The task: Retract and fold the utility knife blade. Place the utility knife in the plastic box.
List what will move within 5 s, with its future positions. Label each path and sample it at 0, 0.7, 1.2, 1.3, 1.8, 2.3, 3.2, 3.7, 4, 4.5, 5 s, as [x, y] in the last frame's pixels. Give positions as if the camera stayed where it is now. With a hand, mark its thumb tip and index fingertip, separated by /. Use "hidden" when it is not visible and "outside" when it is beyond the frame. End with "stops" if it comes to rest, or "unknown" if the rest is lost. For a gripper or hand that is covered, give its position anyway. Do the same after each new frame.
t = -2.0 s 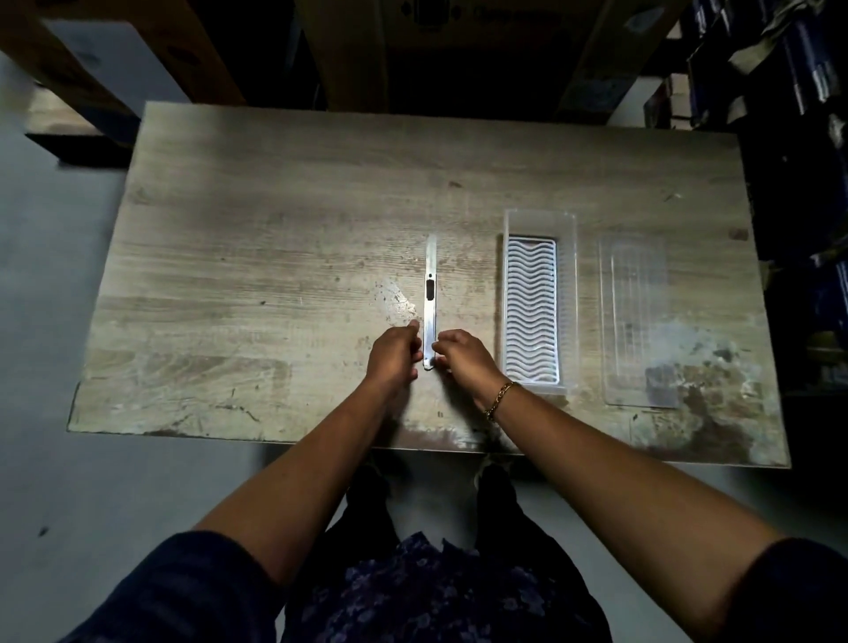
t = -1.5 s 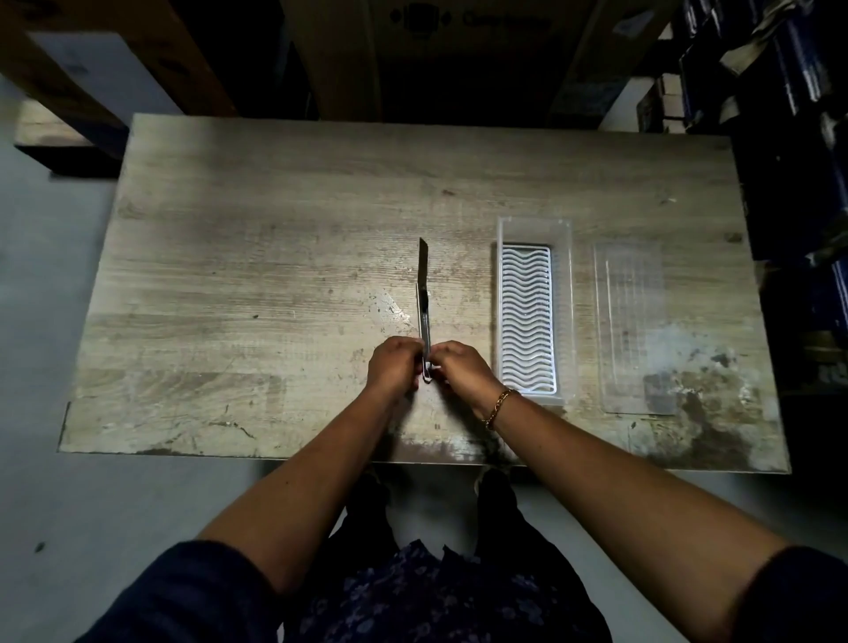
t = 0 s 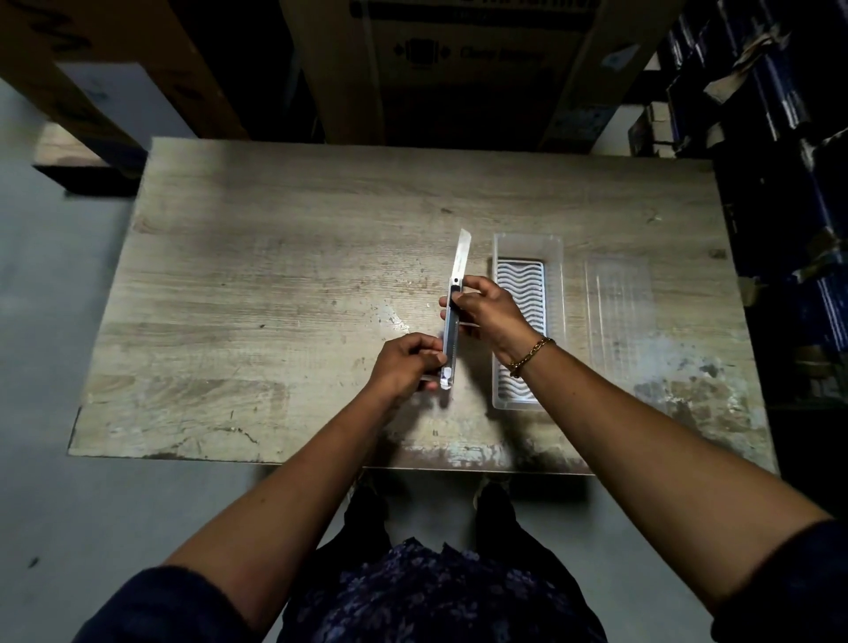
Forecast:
silver utility knife: [453, 313] [452, 323] [449, 330] [449, 332] [447, 334] [446, 335] [489, 317] [529, 329] stops
left hand: [444, 358]/[444, 349] [445, 362]/[446, 352] [441, 361]/[445, 352] [442, 361]/[445, 350] [441, 362]/[445, 352] [449, 354]/[444, 354] [490, 344]/[487, 335] [527, 344]/[541, 348] [531, 341]/[545, 345] [537, 333]/[546, 353] [537, 317]/[550, 346]
right hand: [452, 297]/[452, 285] [452, 314]/[452, 291] [449, 341]/[447, 316] [448, 348]/[446, 321] [449, 363]/[445, 332] [450, 371]/[445, 334] [496, 345]/[492, 321] [543, 367]/[530, 334] [542, 365]/[525, 343] [525, 353]/[525, 350] [519, 350]/[525, 357]

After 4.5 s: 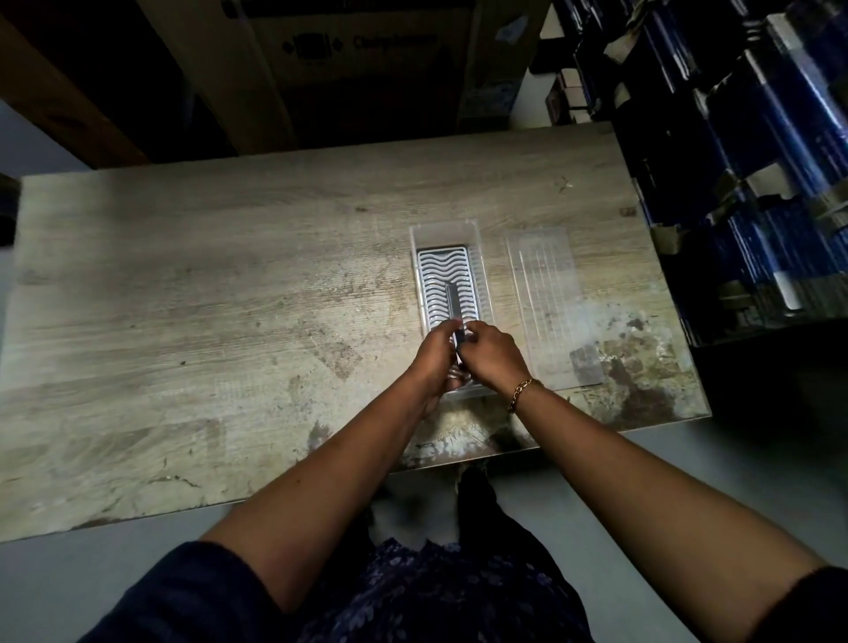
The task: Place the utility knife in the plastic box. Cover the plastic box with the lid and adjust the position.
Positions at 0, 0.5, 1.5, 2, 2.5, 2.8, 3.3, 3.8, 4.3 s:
left hand: [460, 321]/[474, 339] [457, 305]/[478, 331] [450, 303]/[457, 331] [453, 303]/[459, 333] [450, 296]/[462, 321] [451, 298]/[463, 329] [446, 307]/[471, 332] [491, 312]/[517, 335] [567, 314]/[553, 339]
right hand: [456, 342]/[458, 338] [450, 341]/[459, 345] [458, 364]/[459, 362] [459, 360]/[457, 356] [460, 360]/[457, 358] [460, 360]/[457, 360] [460, 355]/[457, 352] [529, 325]/[524, 317] [602, 370]/[599, 365]

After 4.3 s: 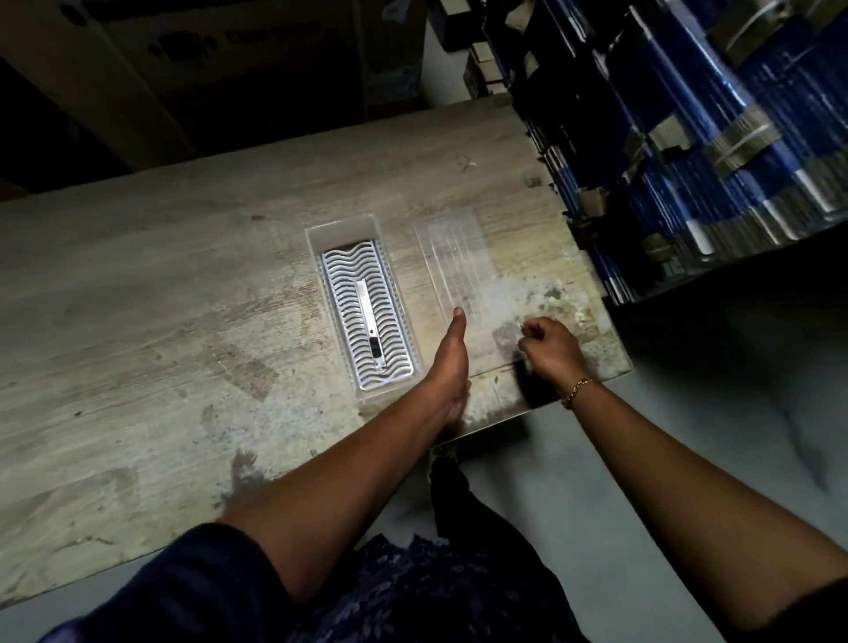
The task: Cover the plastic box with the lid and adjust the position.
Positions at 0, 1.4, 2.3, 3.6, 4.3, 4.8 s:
clear plastic lid: [469, 289] [363, 293] [362, 307] [367, 305] stops
left hand: [465, 298]/[468, 323] [356, 383]/[342, 360] [347, 391]/[335, 369] [330, 312]/[330, 318] [308, 239]/[313, 241] [312, 237]/[312, 241]
right hand: [523, 345]/[521, 340] [425, 361]/[423, 340] [416, 377]/[416, 358] [387, 288]/[393, 295] [368, 222]/[368, 228] [366, 216]/[370, 225]

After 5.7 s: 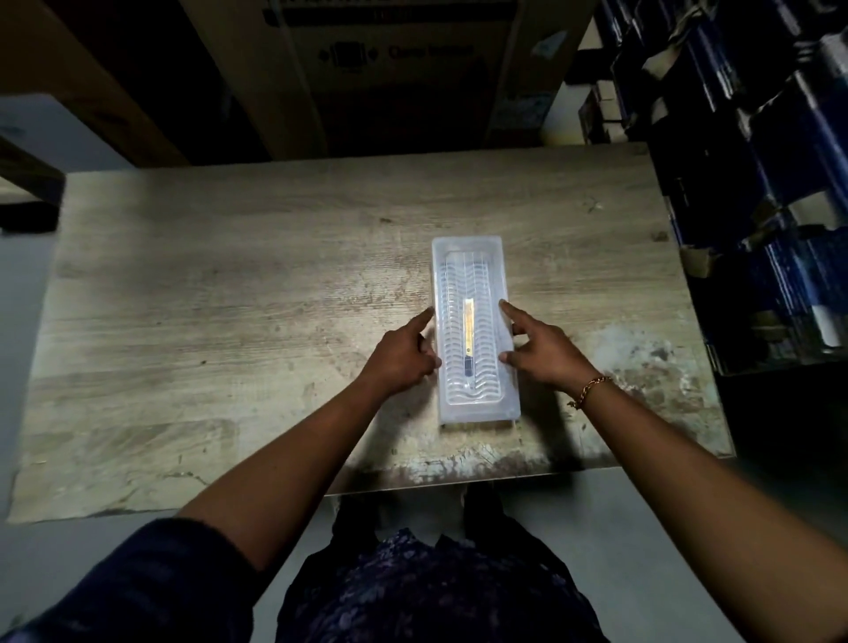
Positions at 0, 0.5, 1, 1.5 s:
left hand: [436, 364]/[433, 307] [441, 363]/[437, 298] [435, 362]/[434, 298] [450, 397]/[439, 317]
right hand: [502, 359]/[504, 300] [501, 360]/[501, 300] [502, 360]/[501, 300] [502, 397]/[510, 312]

